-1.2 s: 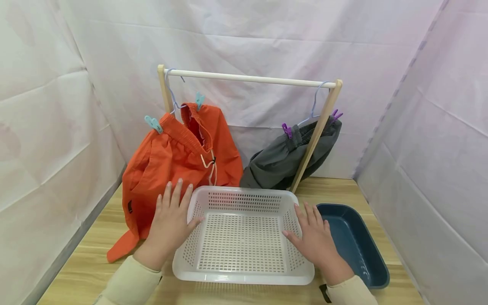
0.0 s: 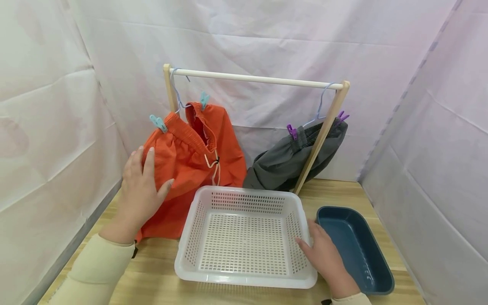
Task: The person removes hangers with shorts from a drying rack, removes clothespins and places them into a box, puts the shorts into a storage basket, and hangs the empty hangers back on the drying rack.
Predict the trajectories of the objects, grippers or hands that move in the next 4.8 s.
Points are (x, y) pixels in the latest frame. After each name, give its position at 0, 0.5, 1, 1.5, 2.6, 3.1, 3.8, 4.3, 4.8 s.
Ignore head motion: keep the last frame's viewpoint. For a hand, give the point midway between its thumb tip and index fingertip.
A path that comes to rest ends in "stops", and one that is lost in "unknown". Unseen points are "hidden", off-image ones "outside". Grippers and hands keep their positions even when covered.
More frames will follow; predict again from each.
orange shorts: (191, 163) (191, 163) (191, 163) (190, 162) (189, 163) (187, 161) (186, 159) (184, 160) (179, 165)
light blue hanger: (180, 103) (180, 103) (180, 103) (180, 103) (178, 102) (176, 97) (170, 92) (166, 93) (161, 97)
teal clothespin: (204, 102) (204, 102) (204, 102) (205, 102) (203, 101) (202, 94) (199, 88) (198, 88) (196, 91)
teal clothespin: (159, 124) (159, 124) (159, 124) (158, 124) (156, 122) (153, 119) (145, 115) (140, 118) (133, 125)
left hand: (159, 166) (145, 150) (144, 145) (150, 149) (145, 146) (142, 143) (134, 141) (129, 144) (122, 151)

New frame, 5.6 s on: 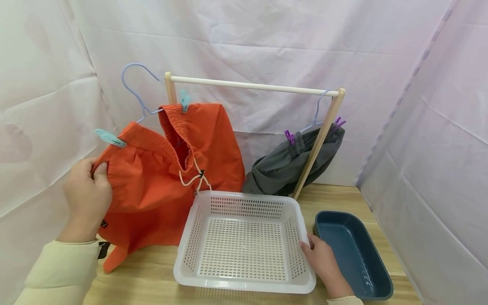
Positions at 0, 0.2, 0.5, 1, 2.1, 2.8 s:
orange shorts: (169, 175) (165, 176) (155, 173) (144, 173) (118, 162) (147, 158)
light blue hanger: (143, 107) (136, 106) (118, 103) (87, 98) (22, 84) (73, 66)
teal clothespin: (185, 102) (180, 100) (167, 94) (147, 86) (104, 62) (157, 62)
teal clothespin: (111, 138) (102, 138) (81, 138) (49, 140) (0, 140) (25, 112)
left hand: (99, 164) (91, 164) (72, 166) (49, 169) outside (36, 148)

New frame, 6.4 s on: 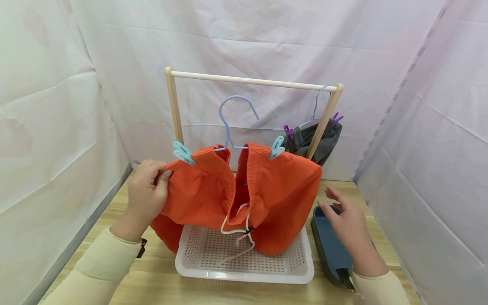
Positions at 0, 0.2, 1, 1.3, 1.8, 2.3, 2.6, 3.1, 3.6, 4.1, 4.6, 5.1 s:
orange shorts: (236, 200) (239, 203) (250, 213) (252, 215) (252, 221) (249, 225) (248, 228) (246, 232) stops
light blue hanger: (230, 140) (232, 143) (249, 162) (251, 165) (253, 176) (253, 183) (253, 188) (250, 194) (250, 197) (251, 202) stops
teal clothespin: (277, 147) (280, 151) (291, 170) (293, 174) (293, 184) (290, 192) (290, 197) (285, 204) (283, 206) (285, 211) stops
teal clothespin: (184, 153) (188, 156) (205, 171) (209, 174) (215, 184) (218, 189) (218, 194) (216, 199) (216, 201) (218, 206) stops
left hand: (168, 169) (173, 173) (190, 184) (195, 188) (201, 198) (203, 202) (204, 203) (203, 208) (202, 211) (205, 216) (202, 217) (200, 218)
right hand: (325, 195) (327, 188) (325, 191) (326, 196) (326, 206) (322, 213) (320, 218) (314, 224) (313, 226) (312, 229) (307, 219) (294, 214)

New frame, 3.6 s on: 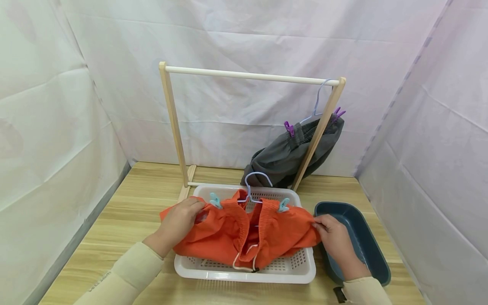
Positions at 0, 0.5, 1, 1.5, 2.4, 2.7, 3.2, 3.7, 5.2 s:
teal clothespin: (284, 205) (286, 210) (286, 209) (286, 211) (286, 211) (286, 211) (286, 212) (287, 212) (300, 203)
right hand: (314, 226) (313, 228) (309, 219) (295, 213) (286, 214) (287, 215) (288, 215) (291, 213) (307, 205)

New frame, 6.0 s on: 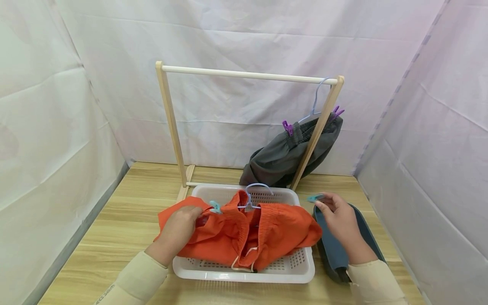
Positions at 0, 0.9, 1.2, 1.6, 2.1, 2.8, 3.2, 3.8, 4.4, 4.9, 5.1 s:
teal clothespin: (315, 198) (326, 198) (327, 197) (329, 201) hidden hidden hidden hidden hidden (329, 222) (329, 222)
right hand: (320, 199) (329, 199) (329, 199) (328, 204) (327, 212) (326, 218) (327, 220) (327, 223) (327, 223) (329, 219) (330, 216)

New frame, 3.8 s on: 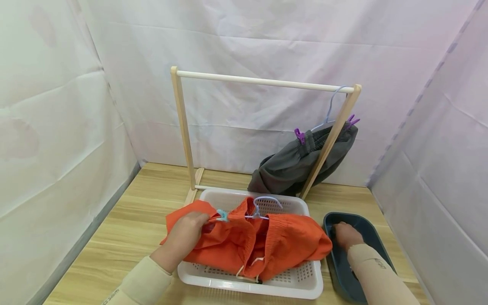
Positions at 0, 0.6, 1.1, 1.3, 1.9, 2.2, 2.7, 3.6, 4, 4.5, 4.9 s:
right hand: (337, 235) (337, 235) (340, 231) (341, 228) (347, 218) (346, 217) (347, 211) (339, 205) (327, 206) (302, 211) (278, 219)

